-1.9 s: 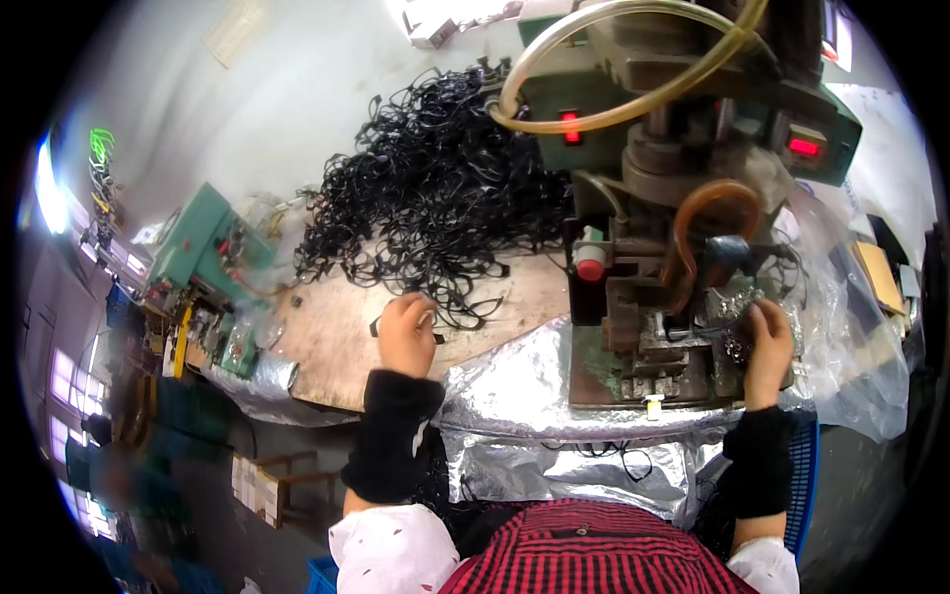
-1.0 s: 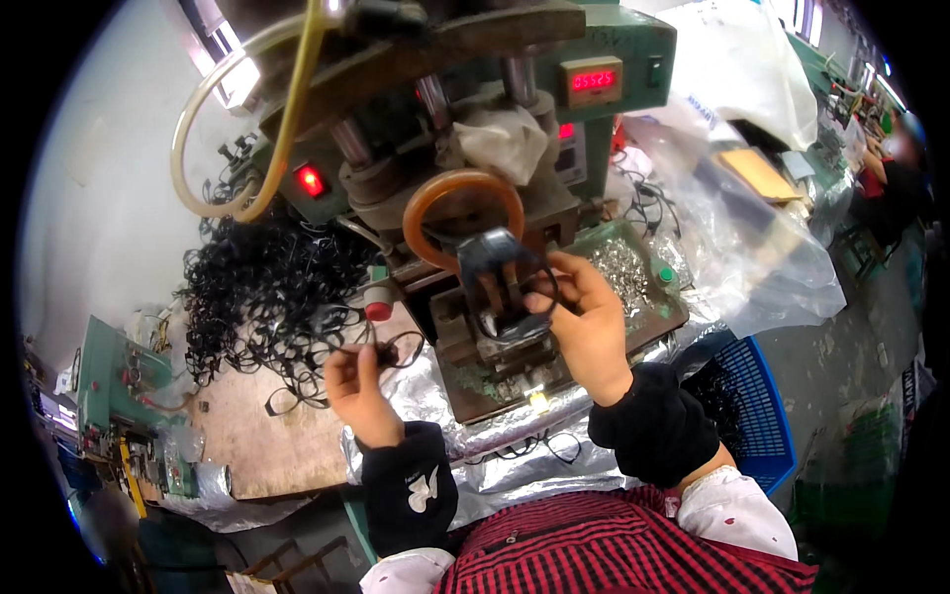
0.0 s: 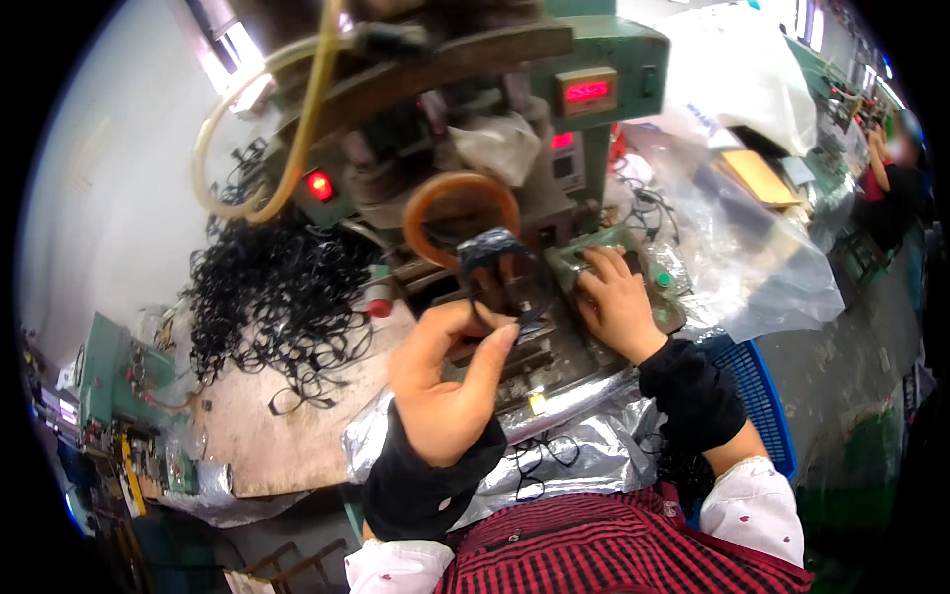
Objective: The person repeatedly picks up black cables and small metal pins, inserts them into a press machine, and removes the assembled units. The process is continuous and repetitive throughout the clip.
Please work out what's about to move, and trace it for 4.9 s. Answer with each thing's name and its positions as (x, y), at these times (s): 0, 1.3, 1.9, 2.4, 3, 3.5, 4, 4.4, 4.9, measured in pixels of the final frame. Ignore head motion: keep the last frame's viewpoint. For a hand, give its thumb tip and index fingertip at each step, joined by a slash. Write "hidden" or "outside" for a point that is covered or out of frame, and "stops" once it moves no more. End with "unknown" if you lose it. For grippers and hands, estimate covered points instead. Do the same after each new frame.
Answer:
black eyeglass frame: hidden (337, 317) (320, 284) (357, 343) (333, 275) (493, 291) (566, 261) (555, 273) (555, 273)
left hand: (507, 332)/(492, 320) (342, 328)/(351, 332) (343, 311)/(329, 304) (373, 368)/(346, 355) (355, 304)/(336, 299) (502, 336)/(485, 326) (536, 343)/(516, 318) (268, 399)/(261, 402) (302, 387)/(287, 378)
right hand: (586, 298)/(586, 282) (549, 296)/(547, 282) (504, 311)/(517, 281) (510, 317)/(524, 276) (523, 321)/(525, 273) (601, 281)/(607, 266) (639, 258)/(635, 251) (624, 271)/(619, 259) (690, 321)/(686, 308)

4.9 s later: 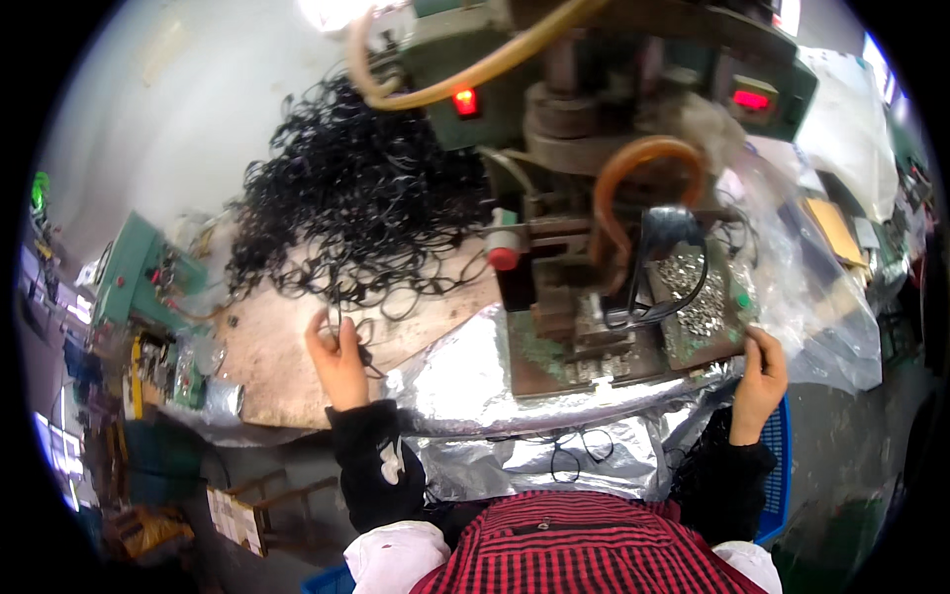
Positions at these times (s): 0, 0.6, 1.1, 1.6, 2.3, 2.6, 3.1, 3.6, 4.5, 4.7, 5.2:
black eyeglass frame: (661, 267) (596, 266) hidden hidden hidden hidden hidden hidden hidden hidden hidden
black eyeglass frame: (341, 309) (436, 307) (545, 260) (609, 272) (633, 269) (633, 269) (616, 273) hidden hidden hidden hidden
black eyeglass frame: (361, 350) (361, 350) (361, 350) (361, 350) (345, 349) (402, 313) (402, 262) (602, 264) (606, 259) (601, 252) (651, 431)
left hand: (346, 323)/(329, 310) (429, 308)/(421, 300) (560, 318)/(532, 300) (601, 330)/(595, 305) (358, 357)/(351, 355) (411, 304)/(403, 307) (425, 281)/(413, 273) (613, 315)/(601, 300) (615, 309)/(602, 296) (615, 309)/(604, 297) (619, 449)/(648, 442)
right hand: (753, 344)/(752, 331) (625, 290)/(640, 247) (669, 290)/(678, 252) (665, 277)/(664, 267) (721, 302)/(722, 292) (688, 306)/(690, 291) (616, 292)/(633, 247) (698, 301)/(705, 292) (706, 296)/(708, 291) (708, 276)/(710, 271) (694, 342)/(667, 375)

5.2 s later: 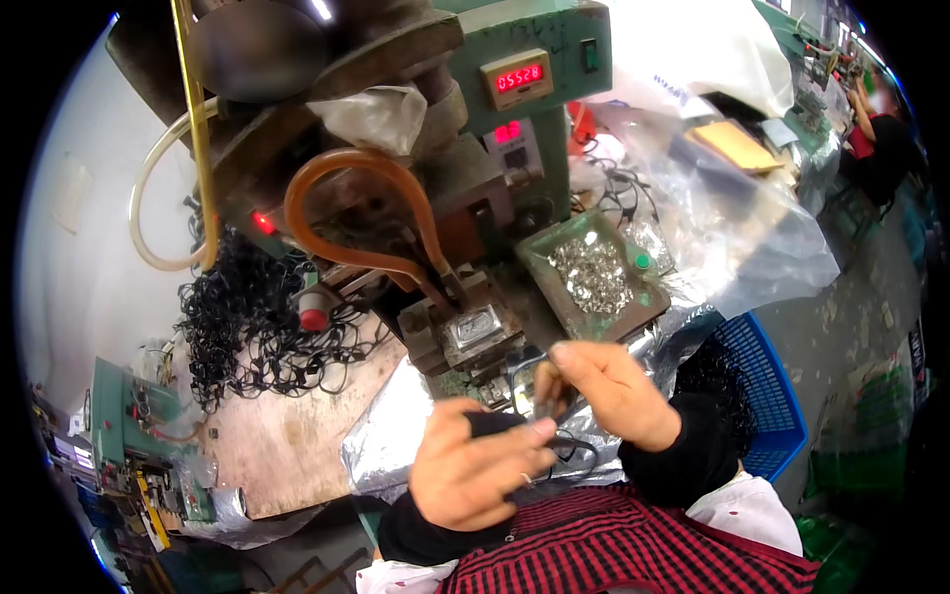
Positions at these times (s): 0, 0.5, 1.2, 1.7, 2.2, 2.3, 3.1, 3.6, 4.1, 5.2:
black eyeglass frame: (546, 434) (566, 476) (570, 486) (621, 425) (663, 172) (648, 173) (643, 155) stops
black eyeglass frame: hidden hidden hidden hidden hidden hidden hidden (305, 353) (283, 381) (501, 276)
left hand: (523, 457)/(539, 447) (519, 393)/(521, 378) (484, 359)/(493, 348) (463, 392)/(466, 380) (313, 347)/(312, 352) (327, 339)/(325, 348) (381, 339)/(382, 337) (274, 353)/(281, 353) (259, 389)/(264, 375) (383, 439)/(363, 421)
right hand: (571, 334)/(561, 372) (566, 369)/(576, 419) (564, 375)/(580, 425) (641, 307)/(627, 345) (675, 172)/(671, 172) (675, 188)/(672, 180) (627, 307)/(620, 300) (615, 298)/(607, 290) (652, 313)/(651, 300) (593, 267)/(598, 262)

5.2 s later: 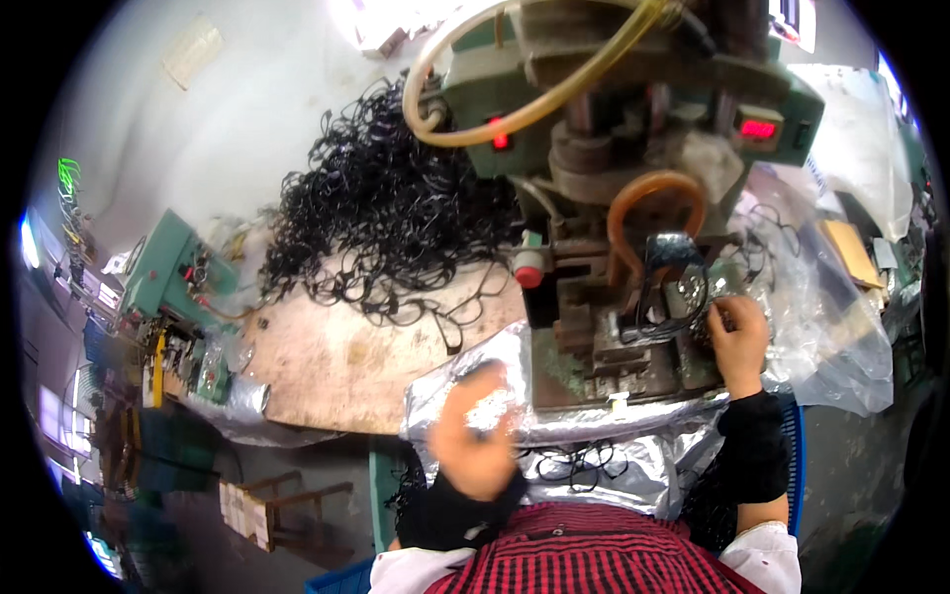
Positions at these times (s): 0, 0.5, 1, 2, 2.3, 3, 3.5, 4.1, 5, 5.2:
black eyeglass frame: (667, 288) (667, 288) (633, 285) hidden hidden hidden hidden hidden hidden hidden
black eyeglass frame: hidden (422, 322) (432, 309) (641, 280) (668, 290) (668, 290) (639, 290) hidden hidden hidden
black eyeglass frame: hidden hidden hidden (446, 329) (446, 329) (422, 309) (479, 315) (565, 278) (650, 288) (650, 288)
left hand: (491, 400)/(481, 376) (425, 305)/(419, 318) (425, 309)/(416, 307) (634, 329)/(626, 318) (588, 376)/(580, 354) (422, 313)/(424, 312) (472, 319)/(466, 316) (570, 329)/(555, 319) (427, 322)/(424, 310) (459, 297)/(473, 287)
right hand: (712, 309)/(717, 306) (729, 329)/(731, 319) (658, 307)/(663, 276) (717, 307)/(722, 300) (730, 304)/(730, 299) (758, 363)/(763, 354) (643, 305)/(657, 272) (685, 322)/(690, 288) (716, 304)/(719, 304) (710, 297)/(711, 293)

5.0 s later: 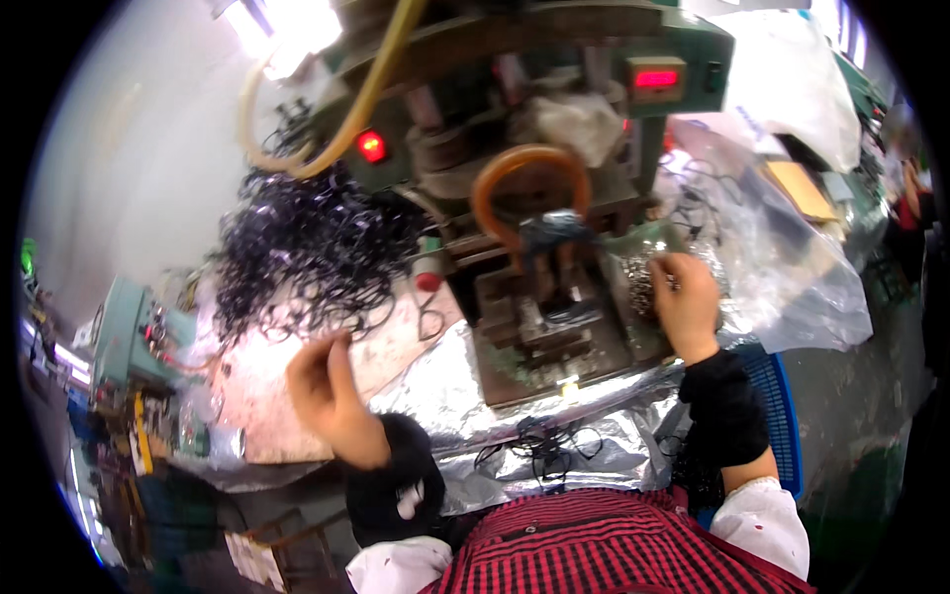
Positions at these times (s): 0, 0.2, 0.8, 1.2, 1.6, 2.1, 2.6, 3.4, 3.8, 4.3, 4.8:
black eyeglass frame: (561, 267) (561, 267) (561, 267) (555, 275) (549, 353) hidden hidden hidden hidden hidden hidden
black eyeglass frame: (429, 315) (429, 315) (398, 312) (394, 315) (361, 233) (440, 306) (562, 261) (579, 262) (579, 262) (525, 289) hidden
black eyeglass frame: hidden hidden hidden hidden hidden hidden hidden hidden (352, 331) (354, 285) (538, 275)
left hand: (355, 340)/(351, 329) (396, 307)/(407, 294) (400, 310)/(401, 308) (387, 323)/(383, 315) (378, 274)/(362, 265) (450, 346)/(434, 334) (554, 316)/(544, 303) (300, 314)/(293, 320) (353, 332)/(358, 337) (360, 289)/(367, 299) (536, 323)/(514, 310)
right hand: (660, 269)/(663, 267) (651, 262)/(652, 258) (632, 283)/(627, 268) (584, 281)/(584, 248) (554, 290)/(572, 229) (628, 351)/(627, 280) (653, 278)/(658, 273) (643, 264)/(641, 251) (684, 316)/(680, 301) (562, 293)/(575, 244) (656, 283)/(664, 270)

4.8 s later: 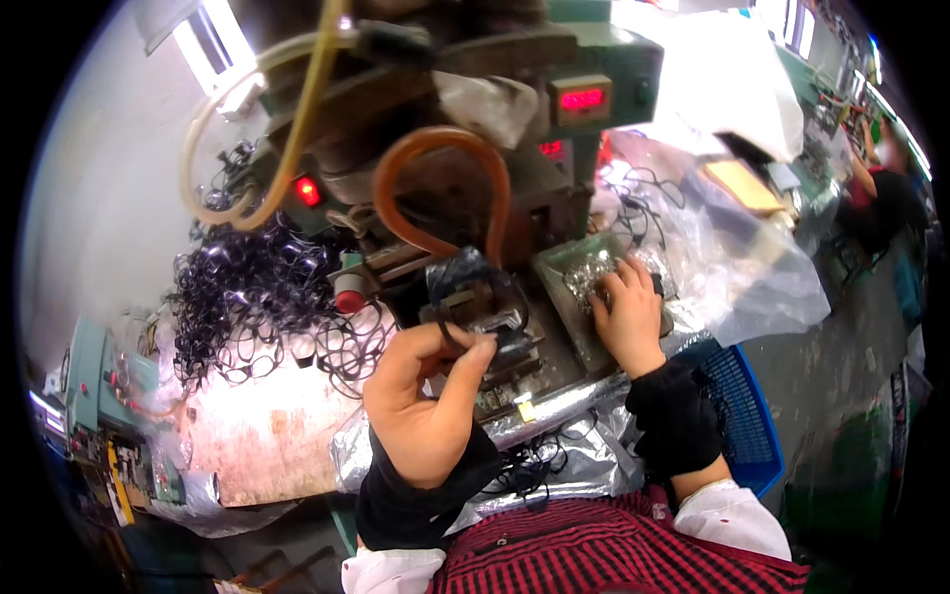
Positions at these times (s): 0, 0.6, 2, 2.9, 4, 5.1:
black eyeglass frame: (475, 303) (512, 285) (488, 289) hidden hidden hidden
black eyeglass frame: hidden hidden (327, 351) (297, 295) (557, 278) (488, 293)
left hand: (476, 349)/(454, 339) (483, 395)/(464, 364) (336, 367)/(332, 359) (325, 326)/(322, 323) (316, 390)/(304, 379) (294, 342)/(289, 336)
right hand: (597, 295)/(604, 281) (596, 285)/(601, 281) (529, 310)/(528, 298) (493, 351)/(512, 290) (634, 284)/(630, 279) (516, 310)/(522, 272)

